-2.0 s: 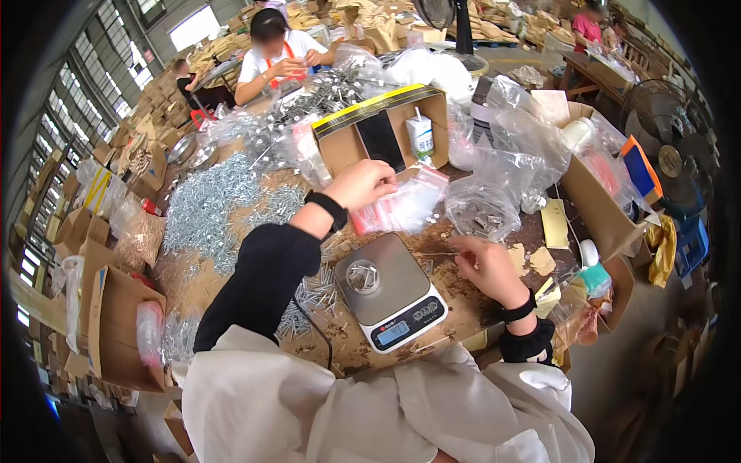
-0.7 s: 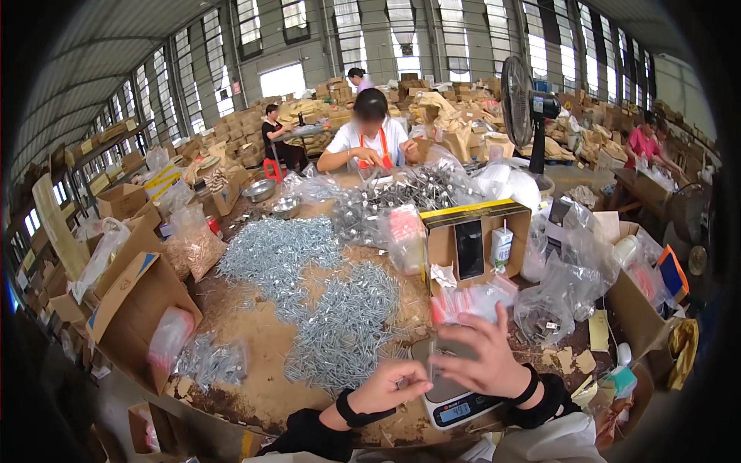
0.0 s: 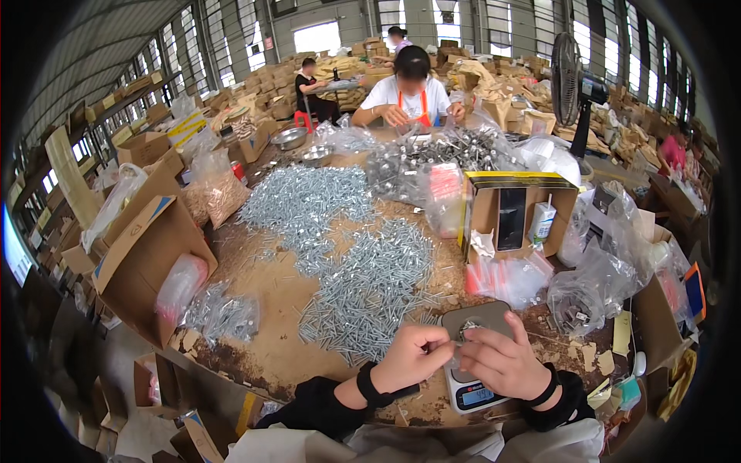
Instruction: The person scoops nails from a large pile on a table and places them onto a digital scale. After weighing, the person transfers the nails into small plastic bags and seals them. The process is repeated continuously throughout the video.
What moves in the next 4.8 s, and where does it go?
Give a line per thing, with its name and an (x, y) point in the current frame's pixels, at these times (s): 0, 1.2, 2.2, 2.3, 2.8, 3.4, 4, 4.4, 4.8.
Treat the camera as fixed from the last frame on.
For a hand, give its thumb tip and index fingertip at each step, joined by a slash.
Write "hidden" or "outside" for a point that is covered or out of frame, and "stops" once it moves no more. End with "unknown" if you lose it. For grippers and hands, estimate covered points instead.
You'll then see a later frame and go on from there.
small clear plastic cup: (471, 331) (471, 331) (476, 364) (478, 357) (482, 337) stops
small clear zip bag: (456, 351) (428, 339) (446, 382) (445, 379) (448, 378) (460, 390) (445, 415) (459, 385) (467, 392)
batch of nails with metal plates: (471, 330) (471, 330) (465, 370) (453, 370) (447, 370) (457, 389) (437, 418) hidden hidden
left hand: (454, 349)/(439, 360) (457, 345)/(449, 293) (475, 399)/(481, 316) (474, 391)/(476, 313) (468, 384)/(471, 310) (481, 399)/(485, 309) (450, 430)/(465, 342) (442, 393)/(438, 381) (439, 393)/(431, 392)
right hand: (470, 364)/(466, 360) (487, 362)/(476, 303) (458, 388)/(464, 321) (467, 379)/(466, 321) (483, 355)/(479, 317) (462, 402)/(461, 378) (444, 424)/(457, 411) (456, 385)/(468, 382) (452, 393)/(464, 384)

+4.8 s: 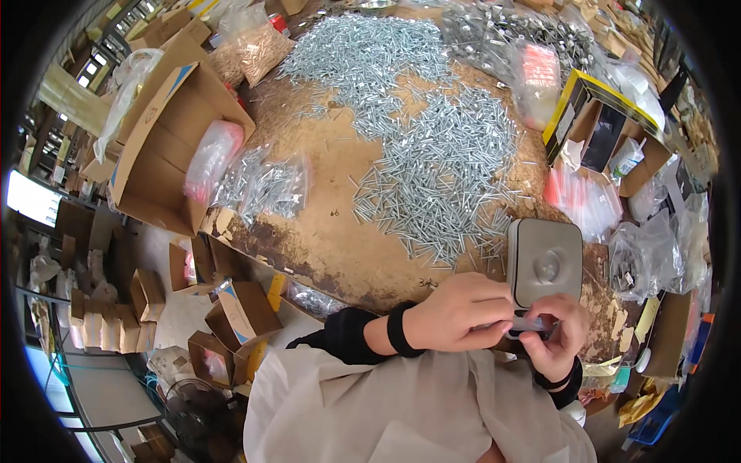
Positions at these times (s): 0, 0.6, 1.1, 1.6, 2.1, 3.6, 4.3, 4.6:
small clear plastic cup: (549, 265) (549, 265) (549, 265) (549, 265) (548, 274) (501, 222) (544, 257) (544, 257)
small clear zip bag: (527, 325) (495, 342) (300, 192) (285, 187) stops
batch of nails with metal plates: hidden hidden (315, 209) (287, 192) (287, 192) (287, 192) hidden hidden
handful of silver nails: hidden hidden hidden hidden (427, 195) (499, 221) (544, 257) (544, 257)
left hand: (506, 324)/(500, 321) (493, 343)/(492, 338) (274, 204)/(280, 217) (409, 218)/(442, 193) (417, 210)/(434, 193) (430, 179)/(425, 168) (372, 141)/(370, 138) (369, 143)/(367, 139)
right hand: (518, 327)/(532, 321) (496, 344)/(508, 341) (545, 324)/(559, 323) (539, 303)/(564, 247) (533, 292)/(555, 242) (494, 244)/(500, 204) (613, 271)/(621, 258) (607, 266)/(616, 249)

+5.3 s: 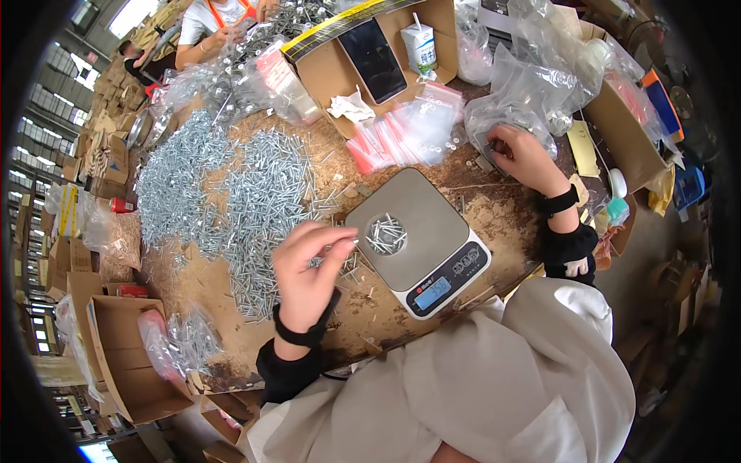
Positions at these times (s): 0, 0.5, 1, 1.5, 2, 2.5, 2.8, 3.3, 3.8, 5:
small flat metal plates: (496, 147) (493, 149) (493, 162) (501, 184) (506, 194) (484, 189) (506, 216) (504, 212) (499, 204) (383, 235)
left hand: (351, 242)/(349, 230) (330, 246)/(325, 234) (339, 254)/(337, 248) (339, 260)/(336, 253) (340, 265)/(339, 260) (339, 264)/(338, 259) (361, 272)/(357, 265) (359, 268)/(362, 259) (346, 259)/(351, 254) (346, 268)/(340, 252)
right hand: (498, 153)/(493, 142) (490, 154)/(488, 144) (491, 168)/(488, 159) (507, 194)/(498, 176) (510, 198)/(501, 187) (487, 193)/(472, 185) (510, 217)/(499, 207) (515, 212)/(504, 208) (498, 208)/(488, 199) (431, 139)/(435, 134)

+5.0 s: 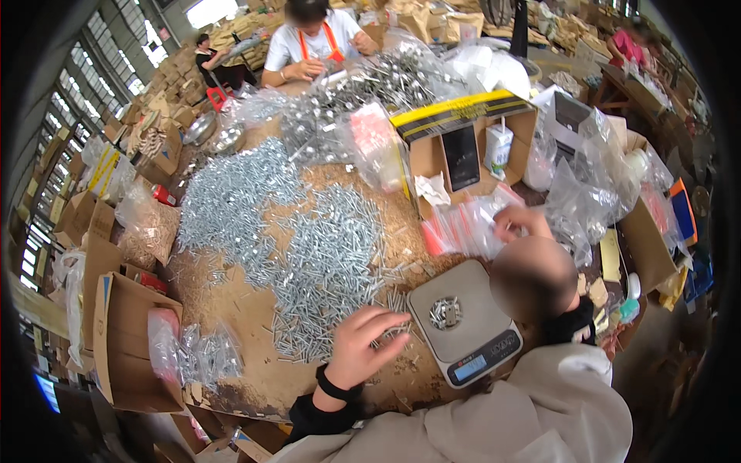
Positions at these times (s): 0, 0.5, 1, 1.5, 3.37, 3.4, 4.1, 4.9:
small clear zip bag: (500, 231) (451, 346) (431, 378) (445, 382) (399, 359) (400, 357) (399, 352) (386, 349)
left hand: (405, 334)/(405, 319) (426, 360)/(427, 350) (430, 373)/(422, 367) (435, 371)/(442, 369) (429, 374)/(422, 345) (428, 372)/(422, 344) (425, 363)/(420, 337) (414, 363)/(404, 327)
right hand: (496, 237)/(500, 233) (471, 342)/(469, 335) (451, 366)/(439, 355) (448, 368)/(437, 358) (478, 331)/(441, 279) (477, 332)/(440, 280) (483, 323)/(461, 273) (487, 318)/(467, 274)

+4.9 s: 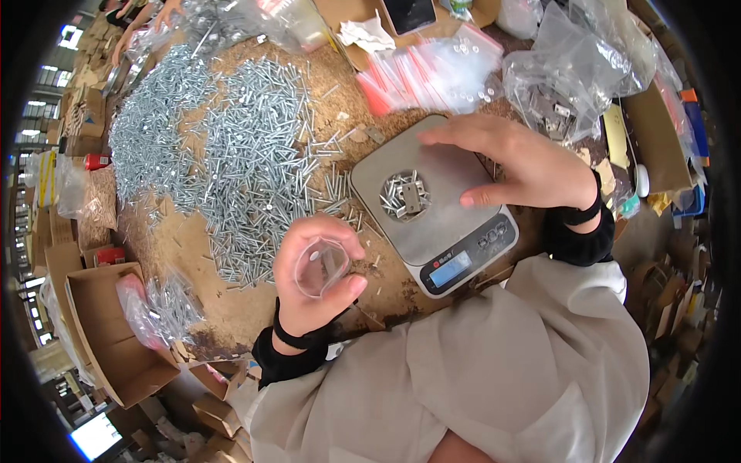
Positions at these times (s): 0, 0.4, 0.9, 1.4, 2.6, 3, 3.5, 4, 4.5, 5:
small clear plastic cup: (405, 196) (405, 196) (416, 204) (438, 222) (427, 178) (427, 171) stops
small clear zip bag: (321, 267) (312, 271) (328, 261) (407, 241) (389, 256) (444, 286) (459, 262) (464, 280) (458, 272) (428, 276)
handful of silver nails: (402, 196) (402, 196) (413, 203) (445, 221) (397, 252) (442, 296) hidden hidden hidden hidden
small flat metal plates: (411, 198) (411, 198) (424, 213) (453, 218) hidden hidden hidden hidden hidden hidden
left hand: (365, 282)/(342, 230) (356, 287)/(329, 234) (375, 268)/(346, 223) (454, 249)/(431, 199) (438, 264)/(399, 192) (466, 307)/(466, 223) (450, 279)/(446, 273) (453, 282)/(451, 284) (450, 278)/(448, 282) (393, 282)/(390, 280)
right hand: (467, 204)/(429, 139) (462, 213)/(426, 181) (442, 219)/(429, 193) (461, 250)/(416, 168) (443, 232)/(404, 168) (461, 287)/(466, 273) (465, 277)/(473, 259) (461, 283)/(468, 277) (460, 287)/(466, 278) (457, 289)/(465, 277)

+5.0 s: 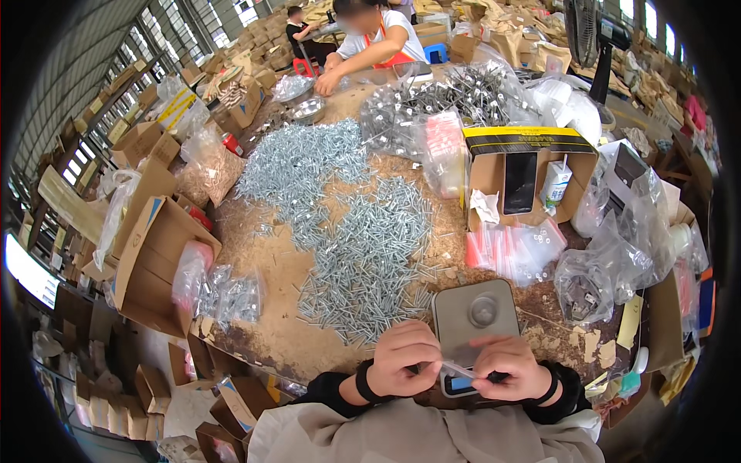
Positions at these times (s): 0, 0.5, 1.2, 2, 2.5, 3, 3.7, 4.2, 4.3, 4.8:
small clear plastic cup: (483, 310) (483, 310) (483, 310) (483, 310) (483, 310) (483, 310) (467, 314) (420, 294) (399, 281) (371, 268)
small clear zip bag: (456, 370) (468, 373) (478, 384) (245, 283) (241, 300) stops
handful of silver nails: hidden hidden hidden hidden hidden (335, 249) (340, 251) (339, 251) (343, 248) (361, 266)
left hand: (438, 360)/(437, 358) (468, 375)/(464, 363) (465, 375)/(466, 376) (227, 285)/(225, 280) (327, 259)/(317, 240) (346, 261)/(340, 246) (348, 258)/(343, 251) (346, 253)/(341, 244) (346, 252)/(343, 244) (363, 269)/(362, 255)
right hand: (471, 384)/(479, 377) (483, 381)/(492, 374) (473, 384)/(486, 381) (506, 375)/(514, 362) (502, 341)/(510, 341) (514, 318)/(517, 304) (478, 334)/(473, 289) (424, 319)/(422, 275) (403, 303)/(399, 261) (360, 292)/(370, 260)

